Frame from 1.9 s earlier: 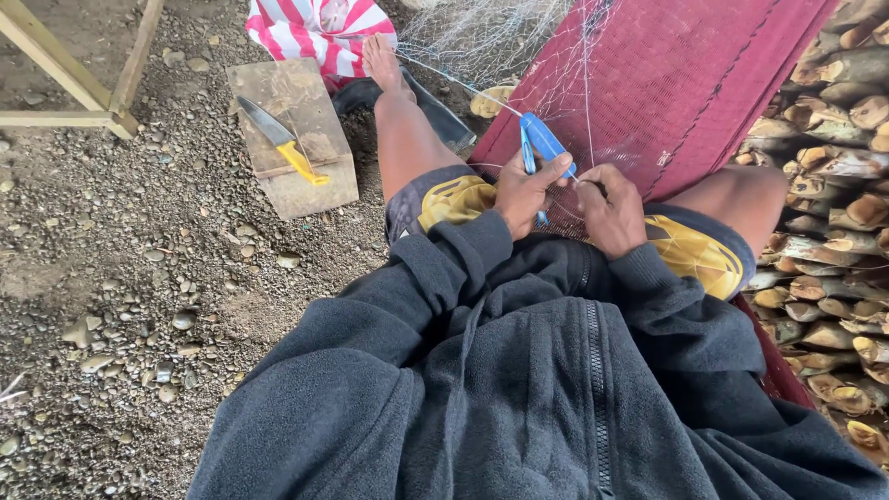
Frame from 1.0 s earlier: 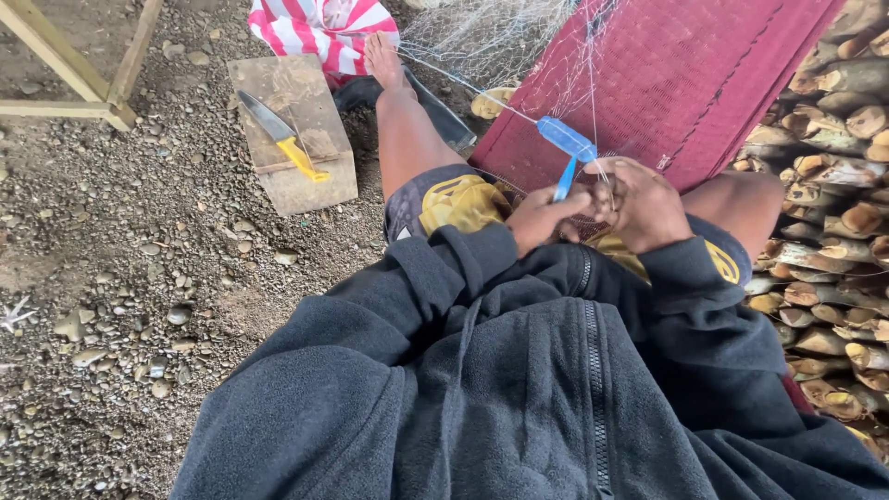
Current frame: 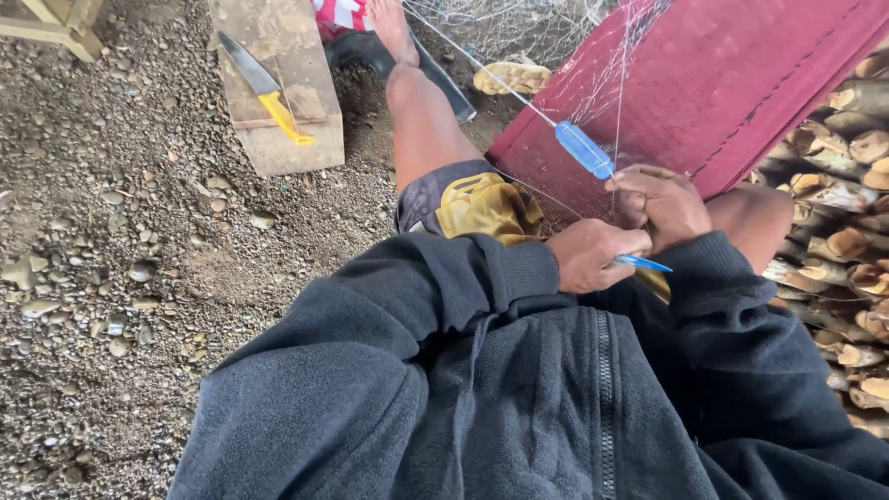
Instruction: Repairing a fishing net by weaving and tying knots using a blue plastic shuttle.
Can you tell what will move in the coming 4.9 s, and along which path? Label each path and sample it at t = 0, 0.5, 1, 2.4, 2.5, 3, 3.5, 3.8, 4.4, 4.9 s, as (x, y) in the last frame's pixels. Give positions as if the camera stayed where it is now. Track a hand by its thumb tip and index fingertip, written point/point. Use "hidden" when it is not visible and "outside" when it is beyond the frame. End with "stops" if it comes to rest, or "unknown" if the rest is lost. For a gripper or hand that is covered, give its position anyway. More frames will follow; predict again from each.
blue plastic netting shuttle: (628, 260) (584, 182) (572, 159) (555, 86) (555, 87) (614, 155) (639, 128) (635, 130) (647, 100) (624, 149)
fishing net line with blue float: (585, 150) (631, 143) (621, 161) (619, 135) (618, 133) (613, 132) (589, 127) (580, 132) (566, 114) (565, 125)
left hand: (635, 267)/(645, 251) (606, 196)/(610, 193) (607, 152)/(617, 140) (589, 84)/(588, 92) (587, 85)/(584, 92) (613, 153)/(610, 156) (648, 130)/(653, 122) (633, 129)/(637, 120) (648, 94)/(657, 87) (607, 160)/(612, 153)
right hand: (619, 176)/(612, 178) (664, 172)/(668, 172) (657, 193)/(657, 190) (661, 155)/(662, 154) (662, 152)/(662, 152) (663, 155)/(660, 157) (635, 169)/(633, 176) (611, 182)/(614, 181) (611, 174)/(612, 171) (606, 172)/(612, 184)

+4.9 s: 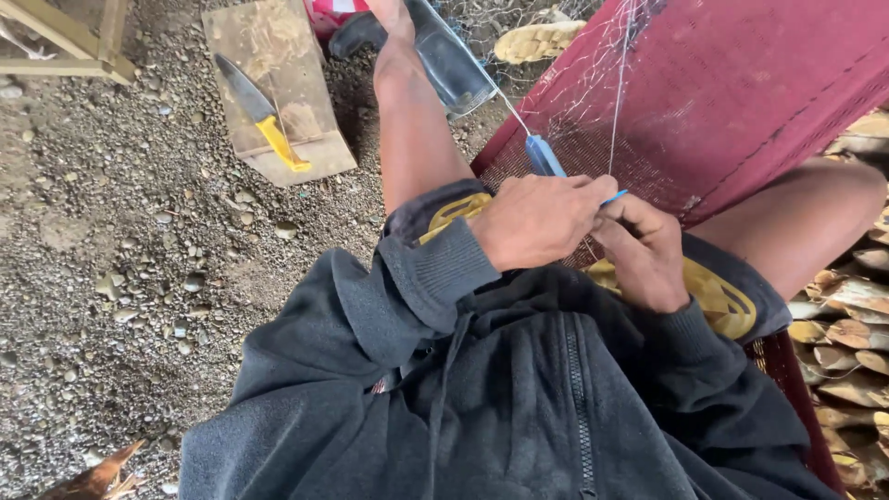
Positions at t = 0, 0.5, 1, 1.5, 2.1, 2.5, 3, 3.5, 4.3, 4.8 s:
blue plastic netting shuttle: (608, 201) (541, 223) outside (217, 316) (540, 280) (584, 259) (563, 260) (530, 283) (516, 276) (549, 273)
fishing net line with blue float: (547, 161) (571, 179) (520, 217) (541, 210) (554, 216) (533, 224) (516, 237) (482, 219) (495, 228) (496, 229)
left hand: (586, 215)/(595, 204) (514, 242)/(562, 189) outside (204, 374)/(309, 325) (555, 298)/(567, 285) (582, 267)/(575, 250) (559, 264)/(549, 256) (534, 290)/(535, 269) (512, 282)/(522, 272) (542, 275)/(540, 265)
right hand: (595, 218)/(601, 232) (611, 230)/(605, 228) (567, 258)/(563, 267) (594, 263)/(577, 252) (664, 237)/(596, 231) (634, 253)/(574, 239) (615, 262)/(558, 240) (576, 256)/(531, 255) (591, 254)/(540, 231) (589, 258)/(542, 246)

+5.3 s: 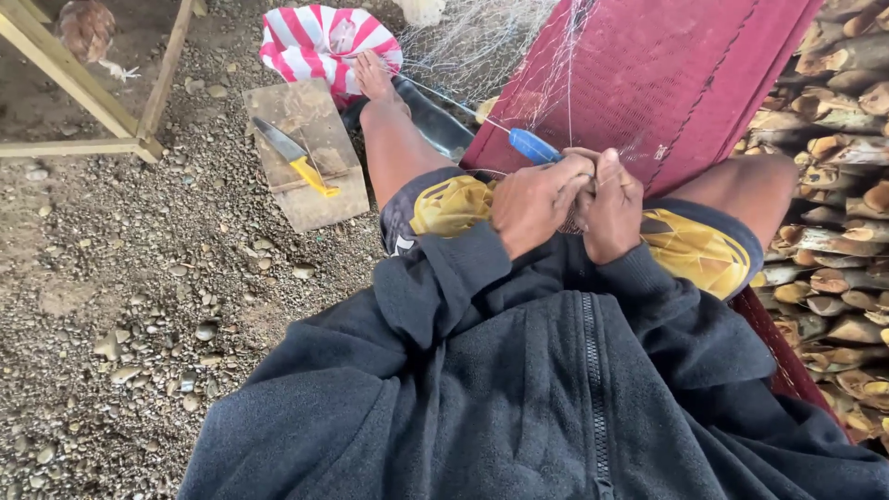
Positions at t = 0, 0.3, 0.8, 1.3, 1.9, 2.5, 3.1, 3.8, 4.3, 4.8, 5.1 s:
blue plastic netting shuttle: (582, 173) (578, 170) (509, 155) (433, 139) (521, 136) (537, 164) (578, 179) (576, 178) (549, 176) (572, 178) (567, 181)
fishing net line with blue float: (536, 149) (539, 149) (544, 148) (556, 149) (563, 158) (550, 146) (533, 145) stops
left hand: (585, 179)/(587, 171) (582, 148)/(590, 144) (534, 158)/(534, 152) (460, 137)/(459, 147) (555, 139)/(550, 139) (538, 172)/(548, 154) (572, 182)/(574, 164) (591, 175)/(592, 161) (540, 181)/(544, 194) (566, 183)/(562, 176) (555, 181)/(556, 175)
right hand: (610, 150)/(570, 152) (608, 156)/(575, 175) (589, 183)/(578, 138) (621, 169)/(612, 140) (594, 189)/(597, 156) (648, 134)/(591, 149) (624, 140)/(563, 149) (615, 136)/(563, 141) (635, 144)/(579, 135) (629, 146)/(575, 134) (627, 141)/(566, 140)

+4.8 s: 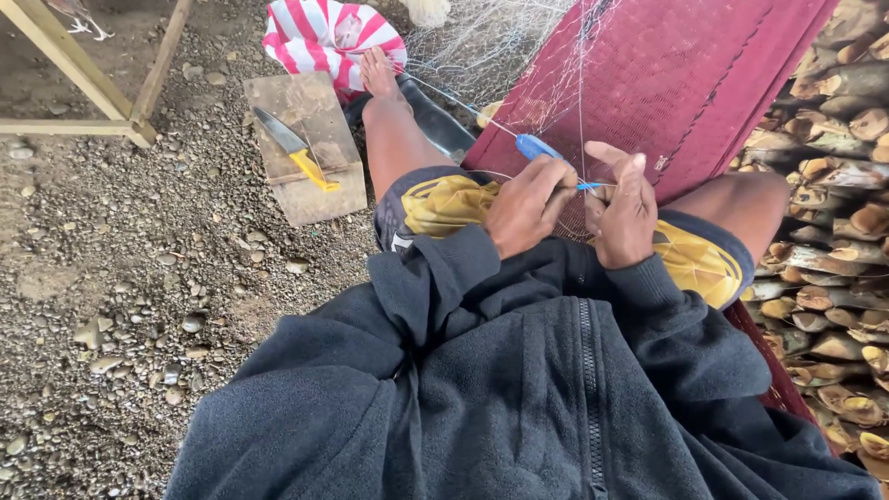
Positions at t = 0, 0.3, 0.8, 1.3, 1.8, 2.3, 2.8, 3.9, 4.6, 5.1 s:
blue plastic netting shuttle: (583, 186) (578, 189) (582, 185) (523, 158) (537, 186) (529, 176) (511, 174) (415, 86) (702, 210) (572, 208)
fishing net line with blue float: (540, 153) (544, 153) (533, 153) (548, 157) (550, 161) (551, 166) (551, 167) (558, 161) (544, 161) (561, 166)
left hand: (577, 191)/(574, 184) (566, 188)/(568, 182) (594, 187)/(601, 170) (511, 115)/(535, 108) (551, 191)/(548, 186) (544, 167)/(549, 169) (539, 180)/(536, 187) (397, 41)/(441, 53) (665, 200)/(653, 195) (570, 209)/(567, 205)
right hand: (644, 158)/(589, 143) (642, 153)/(579, 148) (627, 163)/(582, 143) (598, 203)/(587, 149) (604, 194)/(597, 158) (594, 198)/(591, 172) (594, 198)/(585, 173) (599, 180)/(595, 180) (587, 193)/(585, 195) (642, 170)/(600, 181)

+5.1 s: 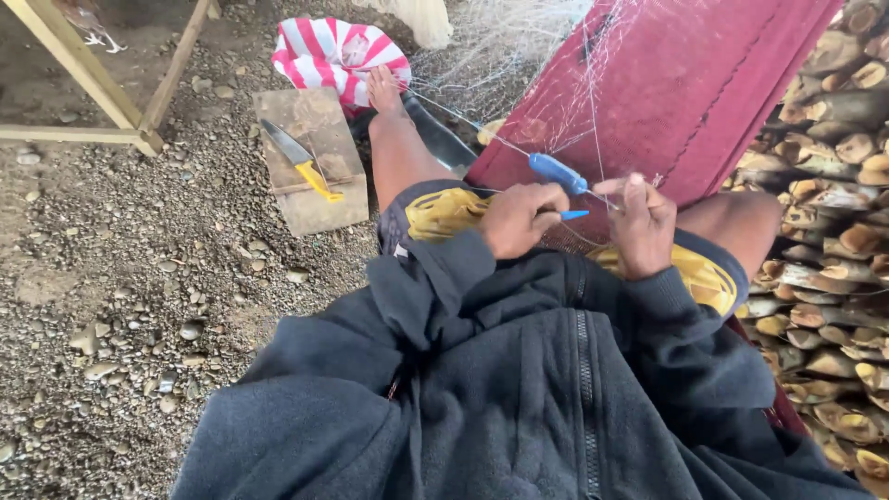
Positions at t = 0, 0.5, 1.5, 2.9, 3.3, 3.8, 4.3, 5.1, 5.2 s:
blue plastic netting shuttle: (568, 215) (592, 209) (584, 217) (598, 185) (562, 198) (455, 126) (461, 131) (407, 128) (425, 151)
fishing net line with blue float: (558, 174) (556, 170) hidden (545, 162) (528, 157) (543, 172) (549, 175) stops
left hand: (566, 216)/(564, 212) (589, 217)/(579, 205) (595, 176)/(604, 173) (602, 193)/(600, 172) (569, 172)/(557, 173) (444, 82)/(455, 88) (465, 86)/(474, 102) (393, 63)/(398, 79) (415, 87)/(420, 93)
right hand: (635, 179)/(596, 189) (629, 177)/(592, 180) (595, 190)/(581, 204) (615, 183)/(585, 187) (591, 196)/(573, 178) (597, 206)/(585, 174) (596, 195)/(592, 173) (597, 196)/(603, 181) (603, 198)/(607, 185)

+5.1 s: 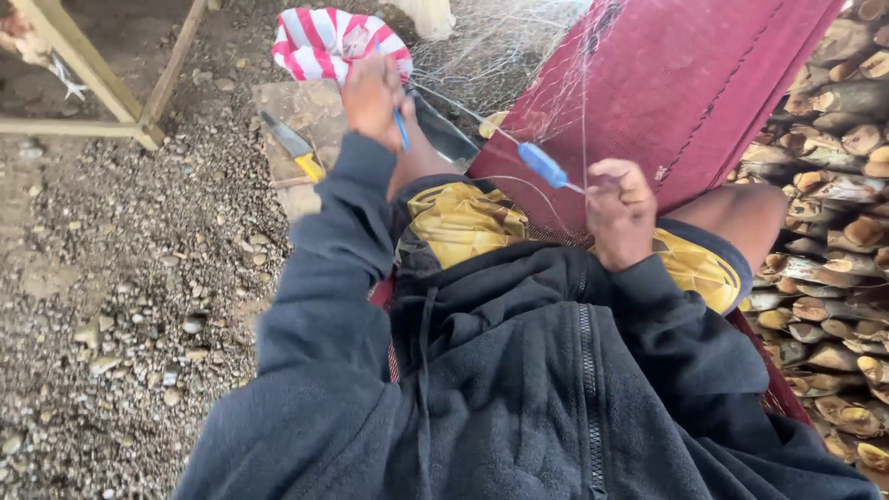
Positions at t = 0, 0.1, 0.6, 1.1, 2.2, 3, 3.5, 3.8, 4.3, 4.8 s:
blue plastic netting shuttle: (399, 122) (418, 144) (415, 117) (674, 199) (600, 154) (575, 183) (589, 159) (555, 128) (473, 105) (441, 106)
fishing net line with blue float: (543, 165) (547, 168) (536, 163) (546, 155) (531, 140) (543, 148) (535, 144) (538, 157) (532, 145) (542, 153)
left hand: (383, 56)/(388, 71) (405, 79)/(411, 86) (408, 39)/(407, 53) (637, 224)/(642, 222) (599, 158)/(594, 154) (572, 189)/(576, 183) (597, 170)/(595, 152) (550, 103)/(544, 123) (456, 65)/(477, 57) (435, 62)/(448, 53)
right hand: (591, 188)/(597, 172) (597, 190)/(601, 176) (580, 195)/(575, 174) (619, 145)/(574, 150) (625, 150)/(582, 143) (640, 147)/(598, 134) (618, 150)/(580, 137) (613, 153)/(574, 145) (592, 177)/(583, 134) (599, 176)/(597, 149)

